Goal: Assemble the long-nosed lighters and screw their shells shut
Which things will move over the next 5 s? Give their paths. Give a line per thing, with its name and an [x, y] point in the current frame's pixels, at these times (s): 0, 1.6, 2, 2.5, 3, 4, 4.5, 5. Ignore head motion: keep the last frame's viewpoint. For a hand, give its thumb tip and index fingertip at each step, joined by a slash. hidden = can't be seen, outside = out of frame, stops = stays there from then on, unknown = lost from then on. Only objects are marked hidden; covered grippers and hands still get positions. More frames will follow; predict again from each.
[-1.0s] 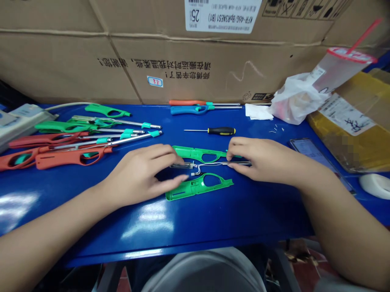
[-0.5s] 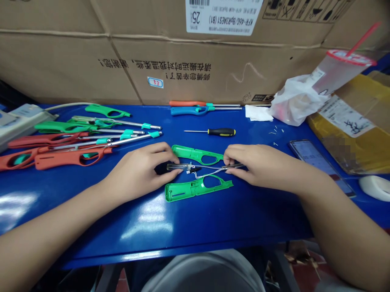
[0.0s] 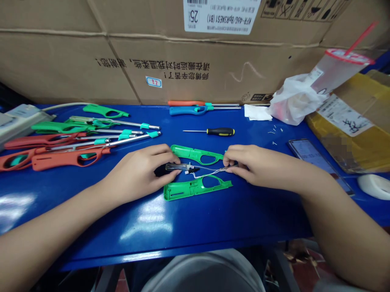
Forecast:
green lighter shell half: [197, 187] [197, 187] [194, 179] [193, 177] [193, 177] [192, 180] stops
clear lighter gas tank: [177, 167] [182, 208] [189, 204] stops
metal lighter nozzle with wires: [236, 165] [235, 181] [233, 176] [231, 176] [230, 176] [228, 179] hidden hidden
left hand: [178, 169]/[179, 166] [188, 214]/[194, 206] [186, 191]/[190, 180] [185, 185]/[190, 172] [184, 185]/[187, 175] [186, 187]/[188, 179] [190, 189]/[192, 179] [190, 187]/[194, 177]
right hand: [227, 168]/[229, 173] [237, 182]/[237, 188] [235, 174]/[231, 182] [234, 174]/[238, 184] [234, 176]/[239, 184] [225, 180]/[228, 182] [205, 172]/[202, 167] [209, 169]/[206, 170]

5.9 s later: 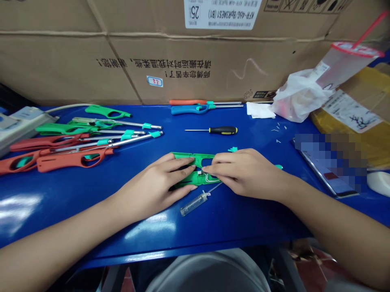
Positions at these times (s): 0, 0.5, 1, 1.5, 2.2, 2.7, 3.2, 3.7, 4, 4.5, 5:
small teal trigger: [233, 150] [233, 150] [233, 150] [234, 152] [236, 154] [219, 175] [214, 176] [209, 177] stops
left hand: [193, 186]/[200, 170] [194, 187]/[201, 171] [194, 189]/[201, 171] [193, 187]/[203, 171] [193, 188]/[202, 175] [193, 189]/[204, 177] [193, 189]/[200, 178] stops
right hand: [217, 171]/[204, 173] [219, 171]/[204, 172] [220, 172]/[204, 173] [227, 155]/[221, 158] [241, 156]/[237, 153] [228, 178]/[217, 176] [226, 175]/[224, 181] [219, 177]/[220, 184] [220, 177]/[221, 186] [219, 176]/[221, 183] [220, 182]/[227, 186]

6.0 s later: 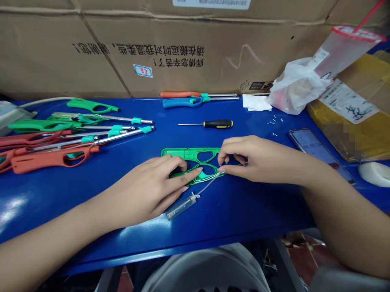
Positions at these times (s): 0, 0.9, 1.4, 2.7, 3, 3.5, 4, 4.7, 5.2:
metal lighter nozzle with wires: [224, 171] [227, 169] [225, 170] hidden [232, 168] [231, 168] [233, 166] [231, 167] [227, 168]
left hand: [184, 186]/[202, 173] [183, 185]/[206, 177] [183, 185]/[205, 176] [185, 183]/[193, 178] [184, 183]/[200, 176] [181, 184]/[201, 179] [183, 182]/[199, 176] [183, 183]/[194, 178] [184, 182]/[195, 177]
right hand: [223, 169]/[224, 168] [215, 161]/[223, 164] [217, 168]/[221, 170] [211, 173]/[208, 175] [213, 171]/[205, 174] [214, 170]/[205, 174] [212, 165]/[207, 168] [215, 169]/[211, 172] [222, 161]/[225, 164]

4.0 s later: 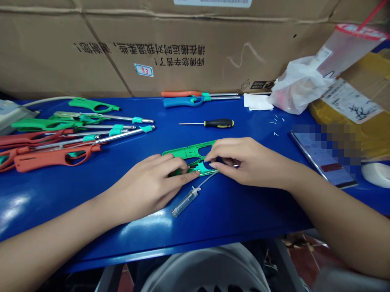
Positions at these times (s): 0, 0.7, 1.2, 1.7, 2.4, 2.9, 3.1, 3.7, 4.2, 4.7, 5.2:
clear lighter gas tank: [185, 202] [185, 202] [185, 202] [185, 202] [185, 202] [185, 202] [185, 198] [187, 177] [187, 174] stops
metal lighter nozzle with wires: [234, 165] [231, 166] [228, 168] [226, 168] [229, 169] [229, 169] [229, 169] [262, 160] stops
left hand: [184, 181]/[200, 175] [184, 183]/[194, 178] [184, 182]/[195, 177] [185, 181]/[197, 169] [187, 181]/[196, 171] [193, 210]/[183, 195] [187, 199]/[185, 197] [179, 181]/[189, 176] [184, 180]/[195, 172] [183, 177]/[194, 169] [185, 178]/[197, 172]
right hand: [213, 165]/[207, 168] [216, 169]/[212, 172] [223, 161]/[225, 164] [218, 168]/[227, 168] [204, 165]/[211, 164] [214, 151]/[221, 156] [215, 149]/[226, 159] [200, 172]/[203, 184] [197, 177]/[198, 174] [204, 169]/[204, 173] [203, 167]/[205, 172]

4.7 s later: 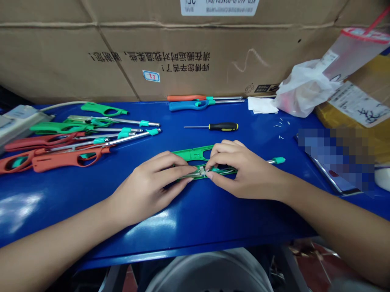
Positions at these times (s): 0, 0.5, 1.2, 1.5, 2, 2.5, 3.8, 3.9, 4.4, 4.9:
metal lighter nozzle with wires: [269, 161] [269, 162] [238, 168] [237, 169] [235, 169] [234, 170] [244, 167] [245, 167] [244, 170] [244, 172]
left hand: [189, 180]/[200, 172] [190, 180]/[202, 174] [191, 178]/[201, 172] [191, 180]/[202, 171] [191, 179]/[199, 172] [189, 176]/[196, 175] [189, 186]/[208, 175] [189, 185]/[209, 176] stops
right hand: [209, 172]/[209, 175] [207, 170]/[210, 174] [211, 169]/[214, 175] [212, 168]/[213, 174] [212, 167]/[212, 172] [211, 170]/[207, 168] [230, 168]/[230, 168] [226, 169]/[225, 171] [230, 172]/[228, 180] [227, 175]/[227, 184]

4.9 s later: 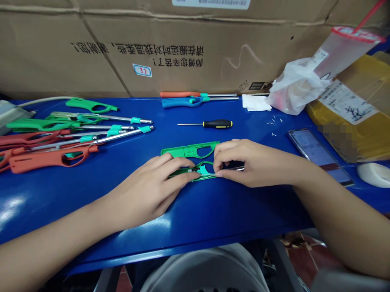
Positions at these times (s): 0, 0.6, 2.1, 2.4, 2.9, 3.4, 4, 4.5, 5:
left hand: [182, 184]/[201, 177] [182, 183]/[201, 177] [181, 184]/[202, 175] [179, 184]/[201, 176] [178, 185]/[204, 177] [178, 185]/[202, 177] [180, 185]/[202, 177] [181, 184]/[200, 177] [180, 184]/[192, 167]
right hand: [220, 172]/[221, 181] [217, 172]/[213, 177] [220, 175]/[221, 173] [213, 175]/[218, 179] [215, 173]/[217, 178] [224, 168]/[221, 174] [223, 171]/[222, 176] [225, 170]/[231, 172] [220, 171]/[226, 172]

